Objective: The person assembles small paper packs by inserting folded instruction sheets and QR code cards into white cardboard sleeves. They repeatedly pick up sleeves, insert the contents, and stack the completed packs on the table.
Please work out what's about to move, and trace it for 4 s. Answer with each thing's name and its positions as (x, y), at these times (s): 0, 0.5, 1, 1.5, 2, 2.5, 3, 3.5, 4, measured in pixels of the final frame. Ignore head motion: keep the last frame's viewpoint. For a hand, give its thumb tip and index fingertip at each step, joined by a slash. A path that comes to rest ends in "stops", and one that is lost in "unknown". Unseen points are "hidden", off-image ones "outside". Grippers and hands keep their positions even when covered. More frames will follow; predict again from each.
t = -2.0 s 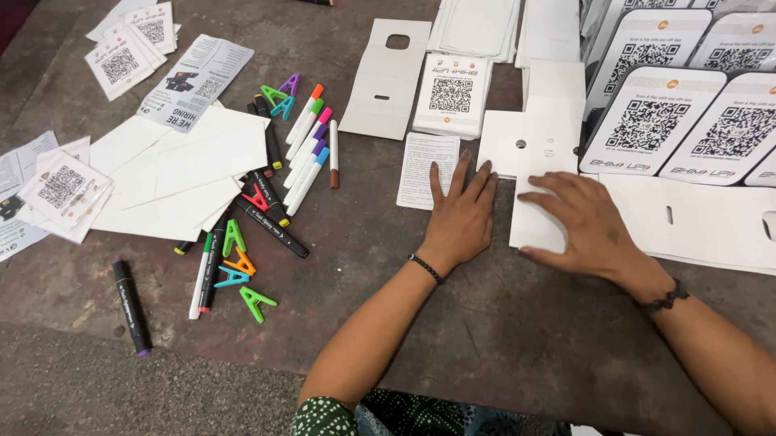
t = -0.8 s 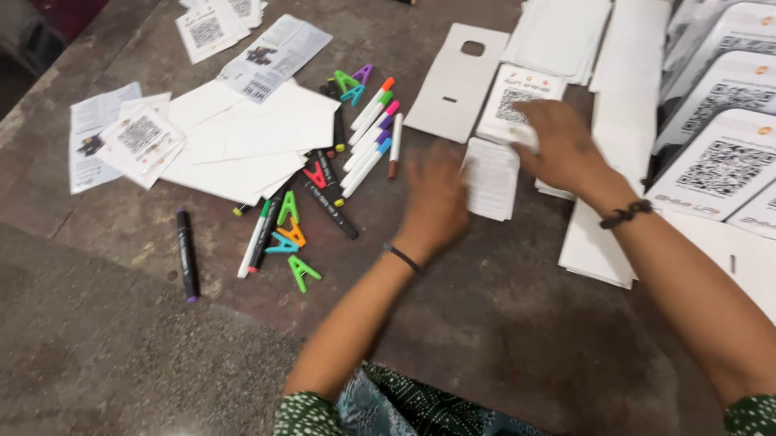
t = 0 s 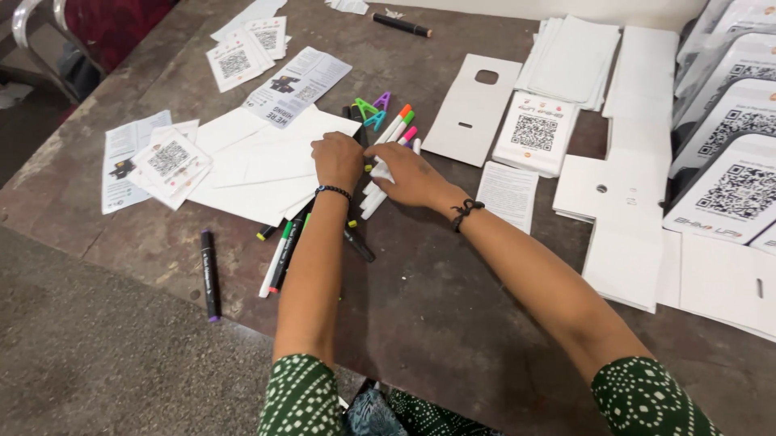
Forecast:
bunch of white cardboard sleeves: (303, 136) (341, 144) (352, 153) (409, 177) (551, 132) (606, 156) (591, 145) (582, 133) (589, 127)
left hand: (350, 153)/(336, 138) (404, 190)/(411, 163) (371, 168)/(340, 152) (378, 176)/(364, 157) (521, 177)/(490, 160) (563, 216)/(537, 169) (556, 205)/(527, 158) (549, 203)/(518, 156) (579, 241)/(536, 159)
right hand: (376, 182)/(368, 150) (388, 150)/(392, 148) (378, 161)/(379, 143) (429, 185)/(425, 180) (567, 208)/(561, 193) (579, 211)/(597, 178) (559, 218)/(588, 174) (556, 211)/(572, 189) (602, 189)/(591, 179)

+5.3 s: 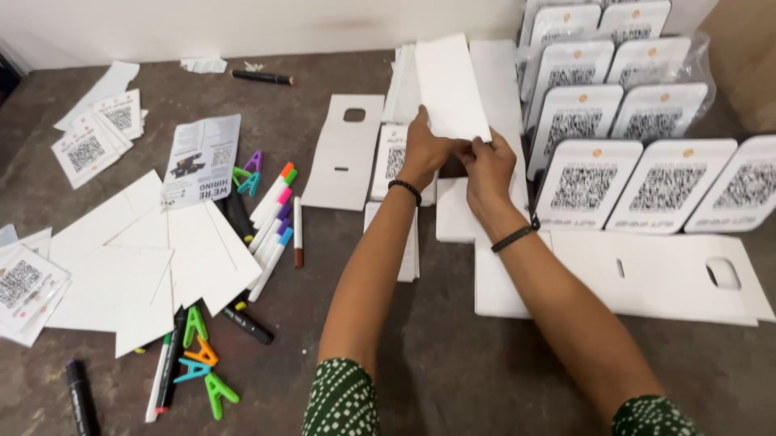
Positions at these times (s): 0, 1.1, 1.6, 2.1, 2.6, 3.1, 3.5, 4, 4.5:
bunch of white cardboard sleeves: (451, 88) (484, 74) (489, 79) (487, 108) stops
bunch of white cardboard sleeves: (213, 252) (213, 252) (213, 252) (213, 252) (213, 249) (224, 247) (234, 240) (281, 185) (336, 220)
left hand: (469, 144)/(431, 109) (465, 116)/(458, 107) (461, 136)/(457, 124) (435, 162)/(433, 145) (244, 268)/(209, 263) (224, 267)/(212, 267) (221, 278)/(224, 264) (305, 277)/(301, 256) (353, 272)/(295, 239)
right hand: (474, 138)/(472, 124) (481, 123)/(484, 120) (474, 142)/(482, 120) (438, 156)/(430, 141) (268, 285)/(265, 249) (266, 267)/(267, 254) (275, 252)/(268, 252) (354, 252)/(350, 239) (381, 290)/(382, 267)

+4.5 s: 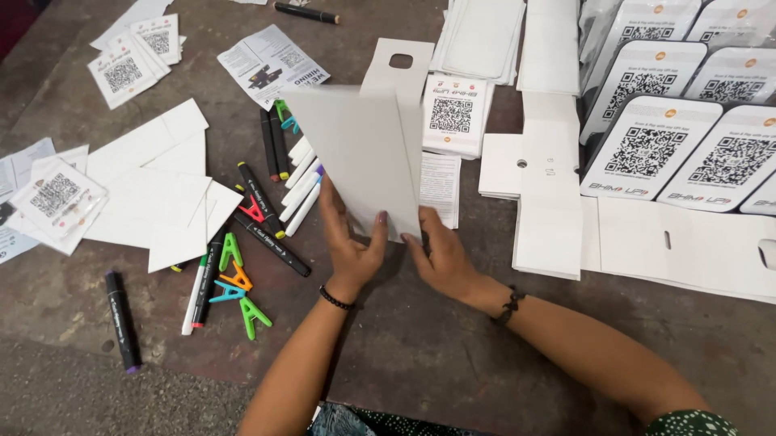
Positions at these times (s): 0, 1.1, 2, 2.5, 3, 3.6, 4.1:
bunch of white cardboard sleeves: (366, 160) (380, 159) (338, 173) (333, 163) (349, 162) (311, 159) (354, 139)
left hand: (381, 212)/(327, 172) (406, 213)/(355, 169) (378, 239)/(390, 179) (389, 223)/(375, 177) (367, 206)/(387, 188) (388, 223)/(364, 175) (385, 212)/(389, 194)
right hand: (407, 235)/(409, 211) (409, 228)/(414, 207) (421, 213)/(408, 191) (401, 261)/(404, 192) (392, 280)/(390, 216) (406, 279)/(409, 181) (427, 215)/(414, 212)

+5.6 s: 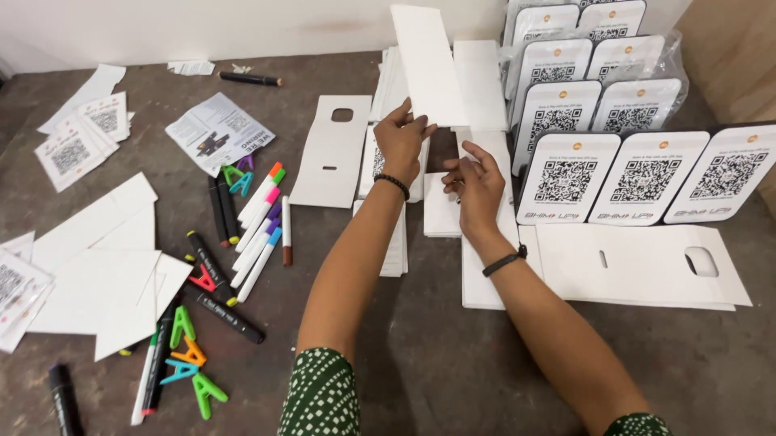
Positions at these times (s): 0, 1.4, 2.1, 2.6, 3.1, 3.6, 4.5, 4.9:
bunch of white cardboard sleeves: (428, 67) (477, 94) stops
bunch of white cardboard sleeves: (121, 285) (121, 285) (113, 286) (139, 276) (286, 242) (352, 212) (341, 224) (328, 203)
flat white cardboard sleeves: hidden hidden hidden hidden (195, 335) (254, 306) stops
white cardboard sleeve: hidden hidden (69, 311) (96, 332) (180, 324) stops
left hand: (425, 120)/(414, 102) (464, 123)/(462, 111) (202, 268)/(141, 269) (199, 285)/(179, 267) (353, 298)/(332, 268) (388, 289)/(389, 256) (372, 272)/(356, 249) (375, 275)/(340, 248)
right hand: (464, 158)/(462, 143) (457, 160)/(457, 148) (275, 291)/(262, 277) (267, 270)/(263, 250) (329, 244)/(330, 226) (392, 244)/(395, 239) (398, 263)/(392, 238) (397, 268)/(402, 235)

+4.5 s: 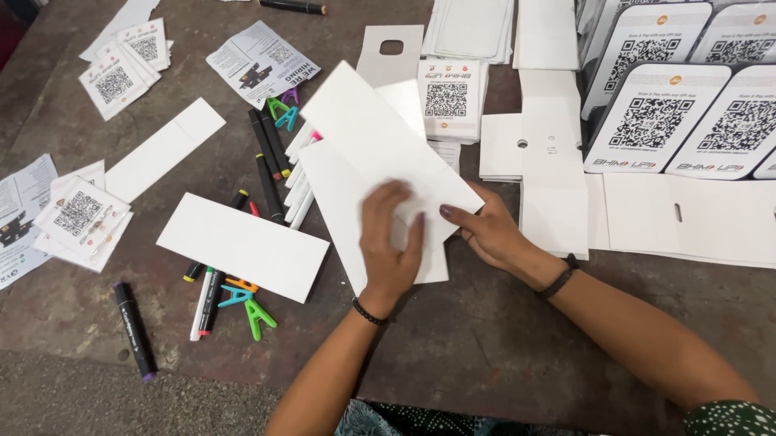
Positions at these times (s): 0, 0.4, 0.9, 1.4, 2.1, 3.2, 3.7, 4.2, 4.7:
bunch of white cardboard sleeves: (390, 163) (377, 140) (391, 171) (367, 181) (368, 194) (391, 149) (351, 137) (464, 66) (524, 19)
left hand: (421, 213)/(406, 188) (421, 218)/(385, 190) (417, 223)/(369, 195) (441, 245)/(347, 182) (385, 229)/(392, 169) (400, 218)/(382, 190) (374, 203)/(338, 167) (458, 116)/(446, 95) (486, 52)/(475, 48)
right hand: (443, 209)/(436, 184) (442, 214)/(449, 180) (433, 229)/(434, 206) (427, 273)/(414, 240) (430, 303)/(413, 249) (419, 246)/(433, 200) (441, 223)/(428, 229) (500, 109)/(487, 126) (523, 56)/(511, 67)

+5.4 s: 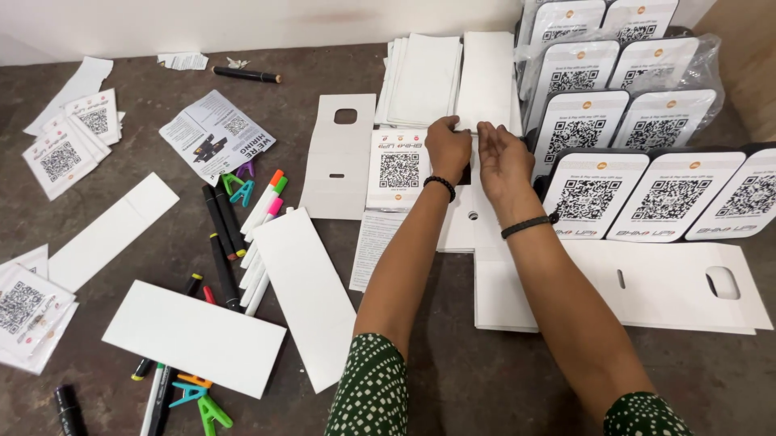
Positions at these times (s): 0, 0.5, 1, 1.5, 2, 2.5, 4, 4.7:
bunch of white cardboard sleeves: (487, 81) (498, 101) stops
flat white cardboard sleeves: (309, 294) (309, 294) (319, 305) (314, 302) (304, 282) (318, 265) (351, 244) (336, 242)
white cardboard sleeve: (194, 338) (194, 338) (194, 338) (194, 338) (194, 338) (194, 338) (351, 221) (335, 228)
left hand: (465, 131)/(456, 119) (470, 153)/(472, 138) (314, 307)/(313, 294) (305, 309)/(291, 296) (277, 318)/(257, 309) (316, 320)/(274, 303) (347, 334)/(324, 305) (394, 320)/(298, 275)
right hand: (501, 129)/(494, 130) (492, 144)/(499, 134) (349, 329)/(344, 303) (340, 359)/(328, 316) (340, 349)/(338, 303) (355, 321)/(364, 308) (381, 307)/(376, 278) (377, 313)/(376, 291)

